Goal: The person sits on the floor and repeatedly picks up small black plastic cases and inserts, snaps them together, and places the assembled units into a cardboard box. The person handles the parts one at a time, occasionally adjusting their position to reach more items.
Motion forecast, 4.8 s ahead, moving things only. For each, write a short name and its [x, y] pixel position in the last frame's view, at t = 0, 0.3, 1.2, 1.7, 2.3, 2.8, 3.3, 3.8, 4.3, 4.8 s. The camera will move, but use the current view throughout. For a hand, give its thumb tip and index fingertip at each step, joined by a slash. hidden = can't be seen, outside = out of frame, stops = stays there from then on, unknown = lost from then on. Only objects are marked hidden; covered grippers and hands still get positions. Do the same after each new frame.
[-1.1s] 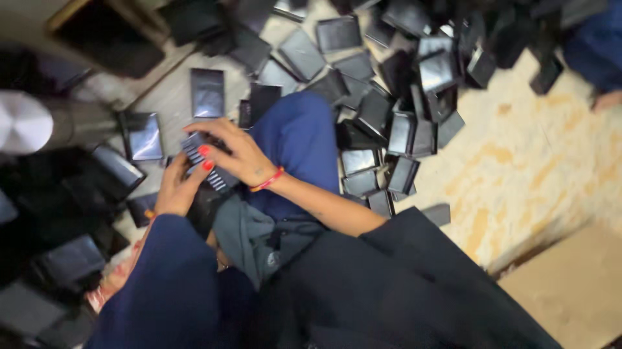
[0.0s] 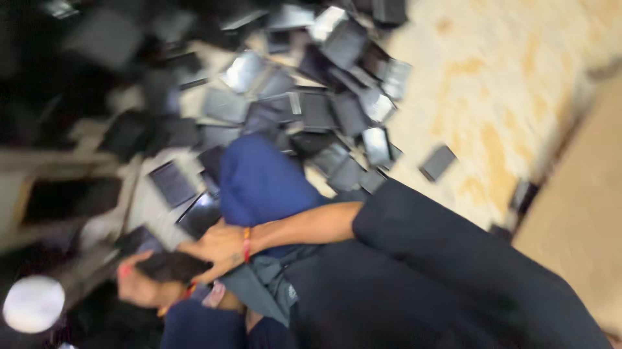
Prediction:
glossy black plastic case tray: [173, 184] [173, 184] [173, 184] [173, 184] [173, 184] [163, 176] [155, 176] [172, 169] [205, 250] [200, 254]
glossy black plastic case tray: [200, 215] [200, 215] [200, 215] [200, 215] outside outside stops
matte black plastic case lid: hidden hidden [127, 129] [127, 129] [127, 129] [127, 129] [127, 129] [127, 129] [135, 122] [142, 116]
left hand: [130, 257]/[149, 242] [146, 250]/[148, 242] outside [219, 258]/[190, 238] [169, 305]/[149, 301] [220, 258]/[179, 247] [227, 263]/[185, 251] [222, 262]/[183, 253] [175, 240]/[185, 225] [154, 258]/[184, 226]
right hand: [199, 283]/[185, 248] [193, 280]/[183, 244] [239, 242]/[222, 241] [221, 254]/[157, 254] [175, 279]/[154, 285] [158, 203]/[120, 179] [145, 204]/[89, 179] [163, 193]/[128, 185] [173, 234]/[151, 238] [139, 113]/[130, 102]

